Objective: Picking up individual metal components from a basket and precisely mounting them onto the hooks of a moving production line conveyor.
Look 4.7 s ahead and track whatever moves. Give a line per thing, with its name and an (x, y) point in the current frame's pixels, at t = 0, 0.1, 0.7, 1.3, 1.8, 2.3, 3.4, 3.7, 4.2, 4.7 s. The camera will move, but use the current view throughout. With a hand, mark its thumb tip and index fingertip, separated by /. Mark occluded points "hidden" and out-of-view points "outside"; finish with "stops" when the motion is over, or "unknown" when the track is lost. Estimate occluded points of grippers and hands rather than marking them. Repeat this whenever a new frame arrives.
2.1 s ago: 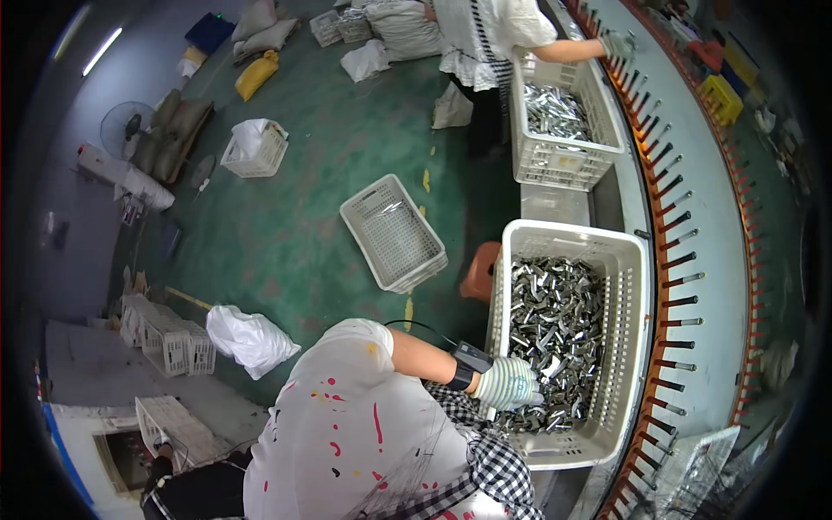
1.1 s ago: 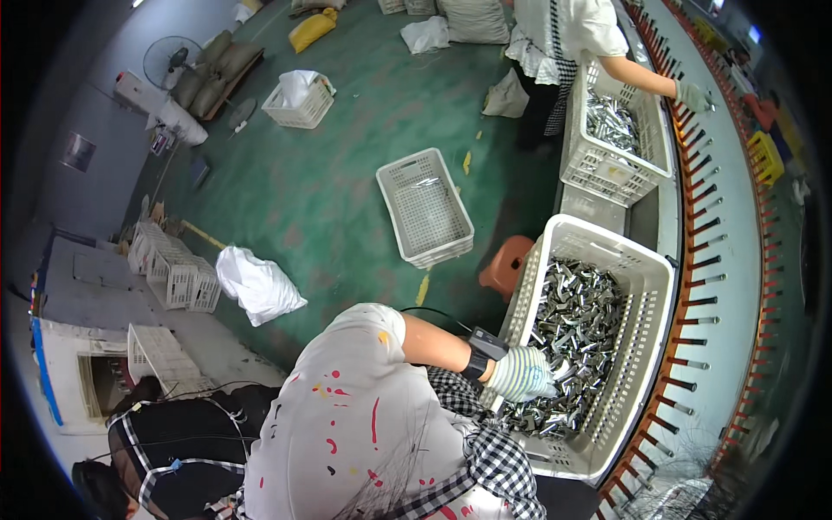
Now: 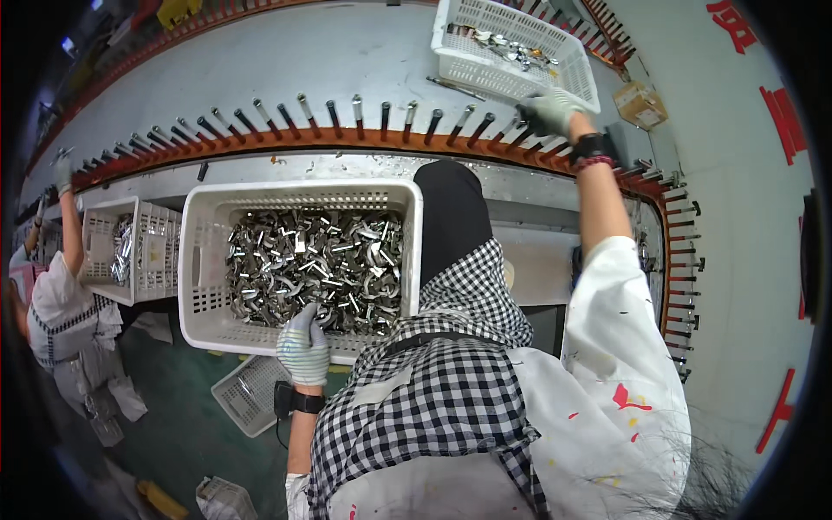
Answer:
chrome metal handle piece: (523, 114) (503, 119) (626, 157) hidden hidden hidden hidden hidden hidden hidden
chrome metal handle piece: hidden hidden hidden (360, 264) (372, 259) hidden (482, 120) (440, 208) (297, 271) hidden
chrome metal handle piece: hidden hidden hidden (405, 248) (405, 242) (480, 112) (629, 152) (595, 148) (434, 187) hidden
left hand: (310, 321)/(311, 307) (309, 318)/(310, 303) (340, 260)/(326, 243) (366, 270)/(355, 252) (381, 261)/(372, 242) (370, 146)/(352, 119) (485, 121)/(492, 107) (440, 208)/(455, 189) (306, 280)/(294, 256) (396, 289)/(391, 270)
right hand: (517, 103)/(517, 111) (497, 110)/(498, 117) (348, 268)/(322, 238) (394, 221)/(379, 213) (397, 196)/(377, 205) (474, 114)/(476, 95) (628, 154)/(626, 148) (600, 158)/(598, 154) (440, 199)/(431, 169) (595, 137)/(593, 119)

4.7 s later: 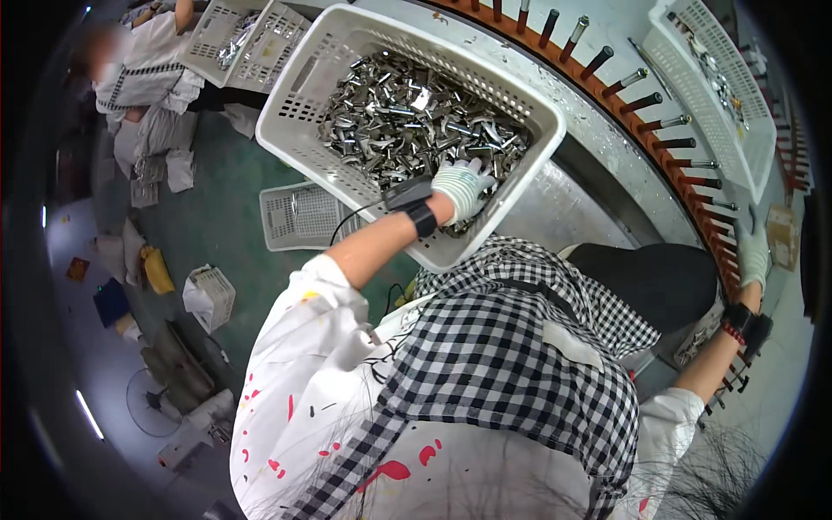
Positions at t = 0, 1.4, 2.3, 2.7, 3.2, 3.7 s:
chrome metal handle piece: hidden hidden hidden hidden (488, 124) (515, 156)
chrome metal handle piece: hidden hidden hidden hidden (455, 153) (446, 167)
left hand: (476, 198)/(483, 178) (458, 149)/(458, 127) (544, 150)/(541, 133) (538, 163)/(515, 103) (469, 164)/(464, 127) (455, 173)/(448, 146)
right hand: (738, 213)/(746, 197) (721, 204)/(721, 206) (639, 108)/(633, 93) (576, 96)/(573, 92) (468, 131)/(470, 122) (497, 161)/(489, 132)

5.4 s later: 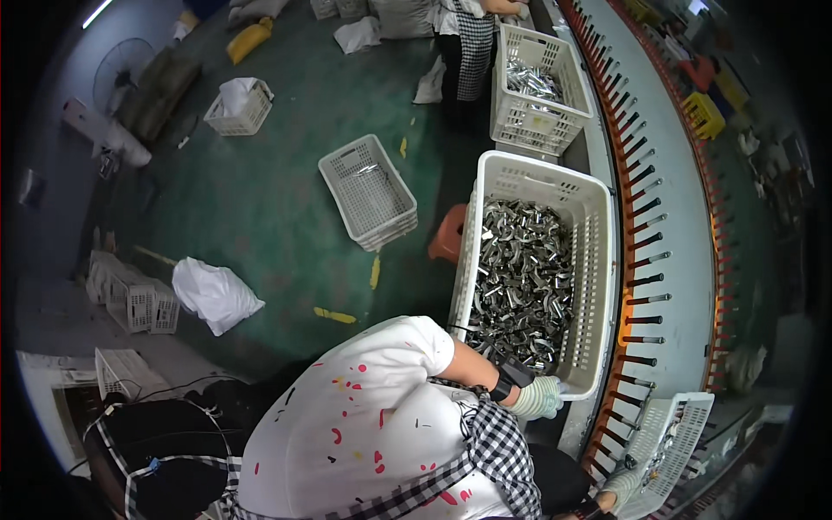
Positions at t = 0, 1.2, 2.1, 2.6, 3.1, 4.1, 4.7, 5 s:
chrome metal handle piece: hidden (616, 435) (620, 445) (627, 424) (605, 392) (614, 402) (628, 398) (623, 462)
left hand: (535, 410)/(538, 406) (538, 418)/(549, 416) (536, 399)/(563, 390) (530, 409)/(535, 406) (535, 410)/(540, 407) (547, 409)/(555, 403) (533, 400)/(541, 405) (537, 404)/(544, 408)
right hand: (624, 461)/(628, 459) (602, 454)/(623, 445) (620, 444)/(619, 440) (623, 424)/(631, 420) (605, 389)/(614, 379) (611, 402)/(618, 395) (625, 404)/(627, 400) (622, 462)/(627, 455)

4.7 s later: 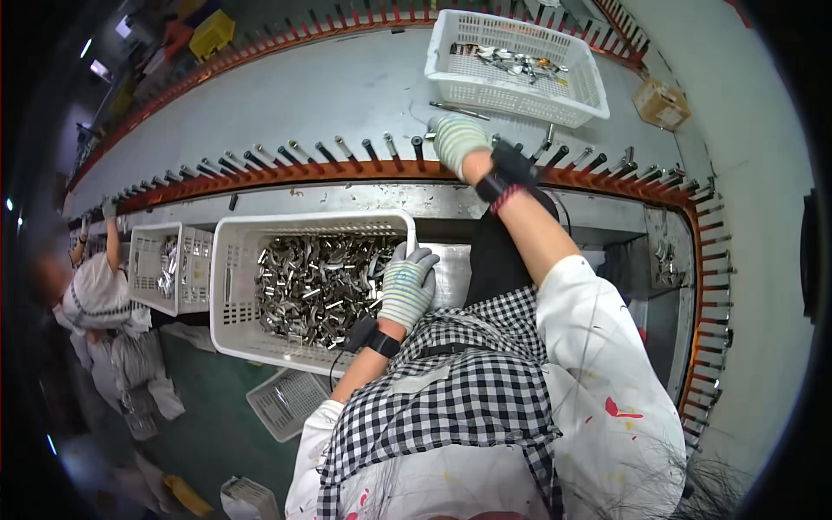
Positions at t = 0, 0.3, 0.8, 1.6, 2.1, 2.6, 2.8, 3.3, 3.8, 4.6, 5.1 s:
chrome metal handle piece: (430, 135) (520, 120) (484, 128) hidden hidden hidden hidden hidden hidden hidden hidden
chrome metal handle piece: hidden hidden hidden hidden (325, 290) (343, 295) (341, 295) hidden hidden hidden hidden
left hand: (428, 272)/(433, 260) (432, 266)/(438, 256) (449, 256)/(446, 248) (384, 290)/(370, 263) (338, 294)/(323, 279) (346, 303)/(323, 270) (345, 303)/(321, 266) (343, 274)/(339, 241) (275, 143)/(278, 138) (369, 153)/(358, 141) (451, 129)/(452, 125)
right hand: (437, 138)/(435, 133) (520, 121)/(512, 114) (482, 132)/(480, 120) (392, 276)/(381, 271) (391, 278)/(369, 265) (387, 288)/(378, 270) (387, 288)/(381, 271) (383, 315)/(372, 286) (369, 330)/(359, 312) (366, 326)/(358, 314) (365, 330)/(358, 318)

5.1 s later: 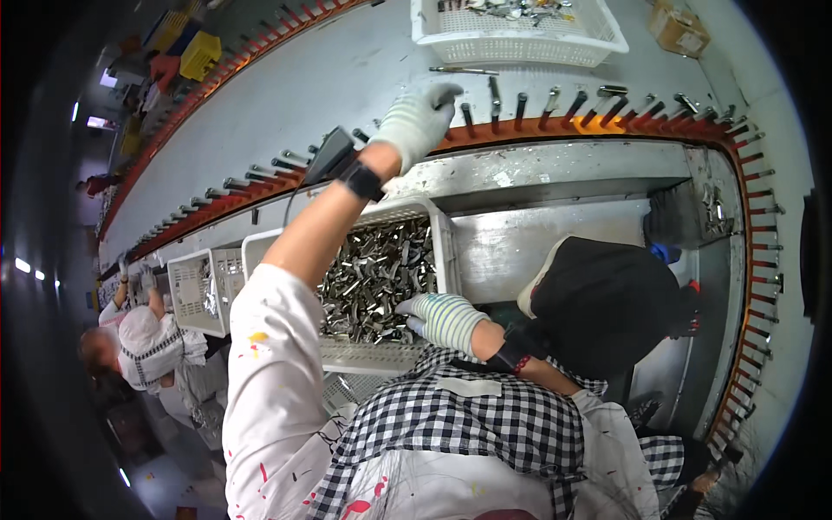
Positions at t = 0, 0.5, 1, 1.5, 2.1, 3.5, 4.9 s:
left hand: (453, 104)/(455, 98) (427, 125)/(439, 112) (397, 115)/(390, 110) (394, 238)/(389, 225) (387, 136)/(386, 130) (448, 113)/(445, 110) (424, 315)/(422, 313)
right hand: (410, 321)/(402, 310) (410, 321)/(402, 311) (413, 314)/(405, 303) (406, 312)/(395, 304) (411, 313)/(404, 304) (410, 319)/(402, 310) (375, 143)/(371, 108)

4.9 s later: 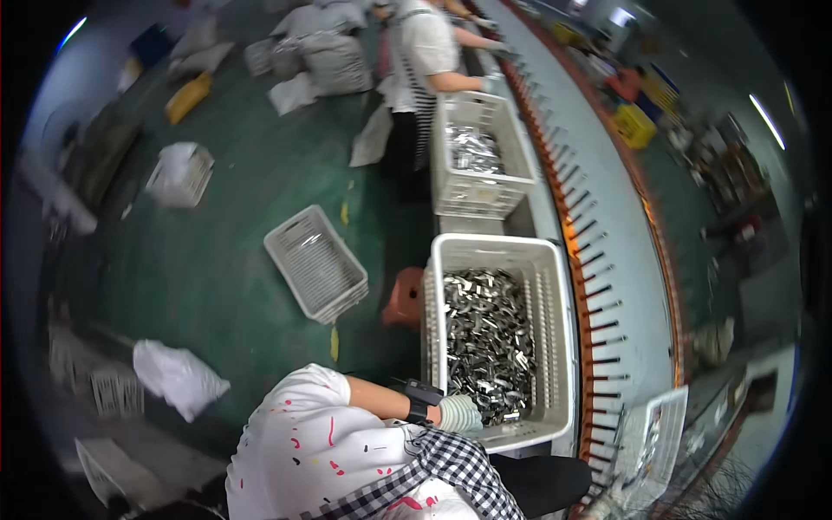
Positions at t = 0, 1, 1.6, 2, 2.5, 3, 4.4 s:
left hand: (470, 428)/(468, 423) (480, 428)/(476, 422) (482, 433)/(476, 427) (494, 423)/(518, 395) (490, 430)/(514, 424) (512, 413)/(521, 400) (464, 414)/(473, 416)
right hand: (616, 430)/(630, 422) (595, 407)/(604, 394) (585, 402)/(593, 389) (504, 425)/(504, 412) (491, 434)/(489, 424) (515, 418)/(517, 413) (600, 399)/(603, 399)

